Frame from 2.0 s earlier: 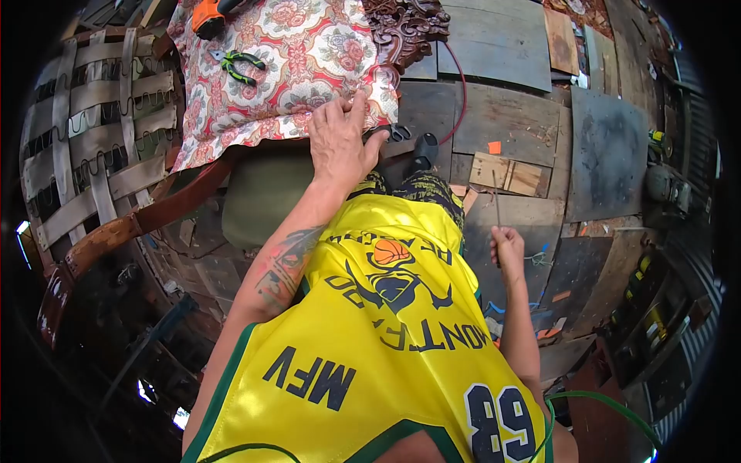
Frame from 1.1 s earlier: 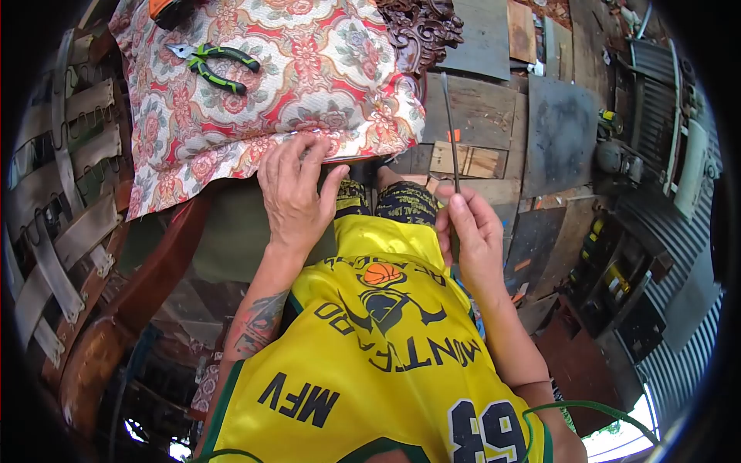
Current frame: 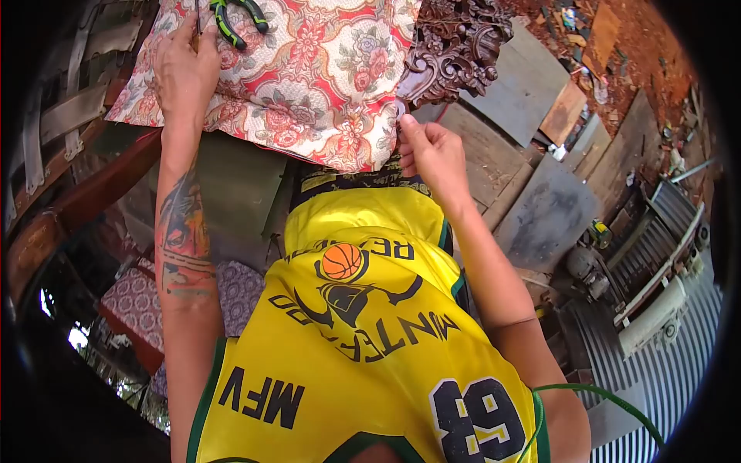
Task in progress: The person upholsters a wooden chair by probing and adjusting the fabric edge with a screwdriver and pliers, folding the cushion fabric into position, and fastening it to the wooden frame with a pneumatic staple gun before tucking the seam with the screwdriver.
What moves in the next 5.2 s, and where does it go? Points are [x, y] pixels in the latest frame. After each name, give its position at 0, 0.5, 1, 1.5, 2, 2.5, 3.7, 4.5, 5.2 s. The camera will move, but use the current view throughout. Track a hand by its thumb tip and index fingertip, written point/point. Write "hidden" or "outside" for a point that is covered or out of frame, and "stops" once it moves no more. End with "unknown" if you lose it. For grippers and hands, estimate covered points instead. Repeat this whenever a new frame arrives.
yellow-handled screwdriver: [198, 17] [200, 49] [200, 49] [200, 49] [200, 49] [200, 49] [200, 49] [415, 194] [396, 203]
red and cream floral fabric: [284, 69] [281, 81] [279, 90] [282, 92] [285, 89] [278, 70] [287, 34] [282, 86] [281, 91]
left hand: [212, 27]/[194, 17] [352, 158]/[353, 139] [351, 169]/[348, 142] [345, 172]/[350, 122] [345, 170]/[352, 125] [314, 99]/[305, 93] [346, 174]/[338, 133] [344, 128]/[332, 118] [348, 130]/[350, 118]
right hand: [402, 118]/[396, 147] [381, 108]/[395, 117] [384, 104]/[395, 114] [430, 119]/[439, 127] [423, 93]/[432, 101] [361, 99]/[362, 85] outside [418, 216]/[407, 206] [388, 222]/[395, 195]

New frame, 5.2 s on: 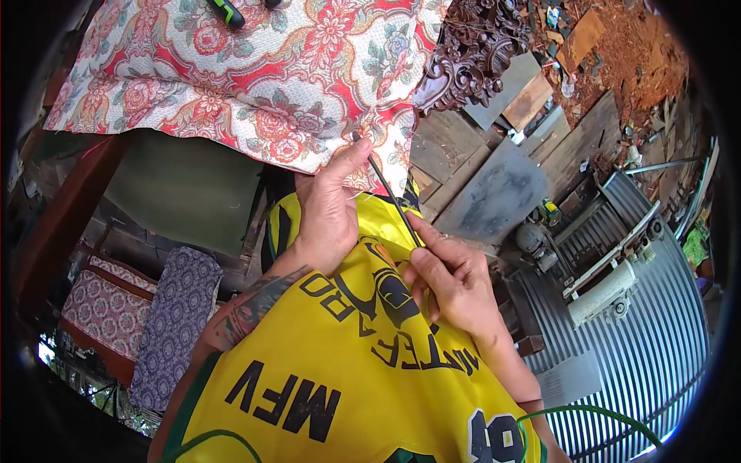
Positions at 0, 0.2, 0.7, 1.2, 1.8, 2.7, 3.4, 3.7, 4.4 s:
yellow-handled screwdriver: [408, 226] [411, 226] [406, 219] [396, 221] [400, 221] [262, 157] hidden hidden hidden
green and black pliers: [236, 12] [236, 12] [236, 12] [236, 12] [236, 12] [236, 12] [411, 214] [392, 208] [385, 203]
red and cream floral fabric: [261, 75] [261, 76] [263, 78] [257, 79] [260, 76] [246, 50] stops
left hand: [361, 143]/[358, 125] [360, 145]/[362, 129] [362, 151]/[371, 141] [359, 141]/[372, 133] [357, 141]/[362, 132] [191, 101]/[245, 90] outside [355, 135]/[361, 127] [350, 136]/[359, 128]
right hand: [410, 254]/[407, 218] [415, 252]/[409, 219] [408, 250]/[403, 217] [398, 250]/[388, 230] [413, 237]/[390, 214] [353, 35]/[351, 32] [420, 241]/[419, 261] [401, 227]/[398, 247] [390, 219]/[385, 233]

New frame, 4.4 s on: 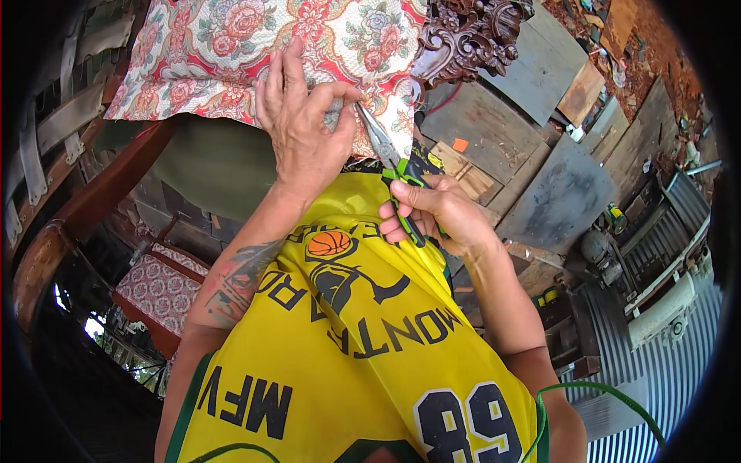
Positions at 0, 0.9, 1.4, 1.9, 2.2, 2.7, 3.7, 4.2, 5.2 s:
green and black pliers: [401, 176] [391, 178] [387, 171] [398, 156] [405, 146] [438, 144] hidden hidden hidden
red and cream floral fabric: [272, 58] [272, 58] [272, 58] [272, 58] [272, 58] [272, 58] [273, 75] [285, 70] [297, 64]
left hand: [349, 107]/[353, 97] [367, 122]/[352, 96] [378, 137]/[354, 92] [379, 135]/[353, 88] [380, 139]/[353, 90] [356, 132]/[336, 84] [374, 150]/[378, 109] [372, 151]/[373, 115] [364, 159]/[356, 104]
right hand: [393, 183]/[394, 201] [372, 186]/[377, 204] [382, 203]/[402, 201] [420, 184]/[427, 189] [436, 169]/[441, 167] [478, 164]/[479, 155] outside [394, 114]/[371, 104] [408, 111]/[374, 98]

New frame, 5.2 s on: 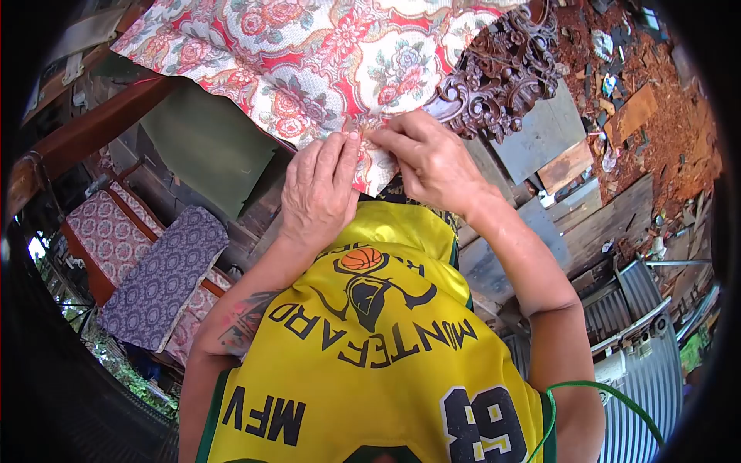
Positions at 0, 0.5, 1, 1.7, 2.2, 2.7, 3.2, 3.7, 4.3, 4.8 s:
orange pneumatic staple gun: hidden hidden outside [465, 200] [416, 173] [406, 169] [401, 171] [401, 176] [402, 189] [412, 190]
red and cream floral fabric: [313, 64] outside [313, 58] [306, 66] [292, 66] [291, 69] [291, 70] [291, 62] [308, 57] [304, 63]
left hand: [344, 183]/[356, 133] [348, 180]/[354, 135] [351, 181]/[356, 135] [353, 189]/[358, 134] [351, 187]/[351, 151] [344, 177]/[350, 155] [343, 174]/[352, 161] [344, 174]/[352, 164] [344, 177]/[352, 165] [340, 177]/[347, 168]

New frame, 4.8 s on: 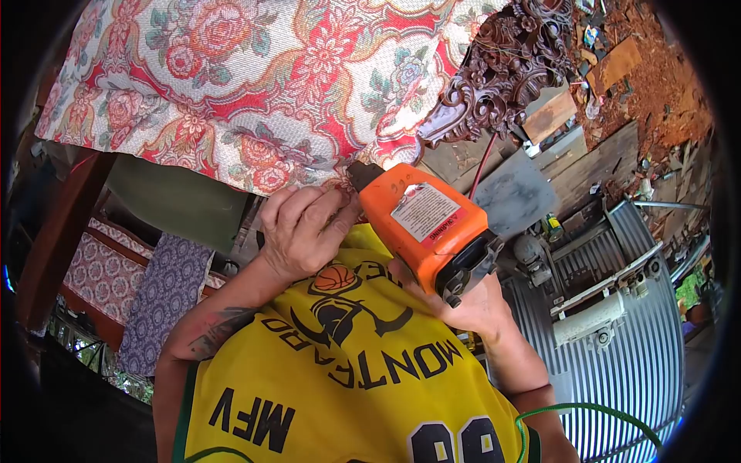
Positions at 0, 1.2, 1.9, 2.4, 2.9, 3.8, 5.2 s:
orange pneumatic staple gun: [425, 228] [437, 226] [483, 250] [512, 266] [506, 267] [455, 231] [436, 210]
red and cream floral fabric: [266, 87] [273, 95] [279, 108] [304, 102] [319, 117] [271, 95] [284, 105]
left hand: [338, 213]/[345, 204] [342, 212]/[348, 205] [334, 223]/[357, 177] [351, 152]/[329, 147] [348, 201]/[354, 197] [347, 222]/[354, 175] [338, 206]/[352, 182]
right hand: [410, 282]/[404, 261] [413, 281]/[414, 256] [447, 290]/[447, 263] [466, 294]/[481, 274] [469, 294]/[472, 271] [425, 280]/[427, 248] [405, 253]/[411, 215]

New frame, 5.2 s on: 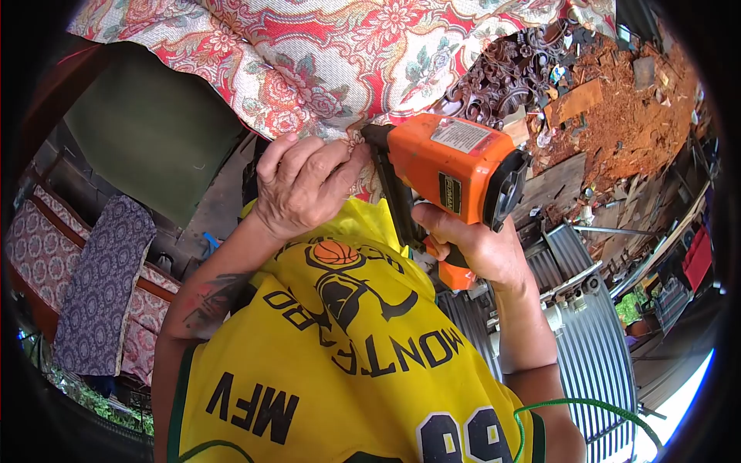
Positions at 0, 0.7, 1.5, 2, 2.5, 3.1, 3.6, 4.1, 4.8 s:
orange pneumatic staple gun: [446, 179] [448, 181] [447, 177] [467, 217] [425, 212] [418, 214] [418, 210] [419, 208] [430, 223]
red and cream floral fabric: [313, 58] [315, 61] [313, 57] [291, 32] [270, 24] [271, 27] [265, 31] [268, 32] [269, 27]
left hand: [338, 171]/[362, 146] [339, 166]/[360, 145] [340, 173]/[363, 145] [328, 179]/[358, 145] [326, 176]/[350, 157] [327, 168]/[350, 143] [328, 168]/[343, 146] [327, 171]/[342, 148] [323, 171]/[354, 146]
right hand: [415, 217]/[416, 185] [413, 219]/[418, 179] [417, 217]/[418, 186] [433, 253]/[434, 220] [386, 238]/[390, 208] [376, 241]/[382, 216] [376, 240]/[385, 206] [376, 230]/[381, 211] [389, 248]/[398, 233]

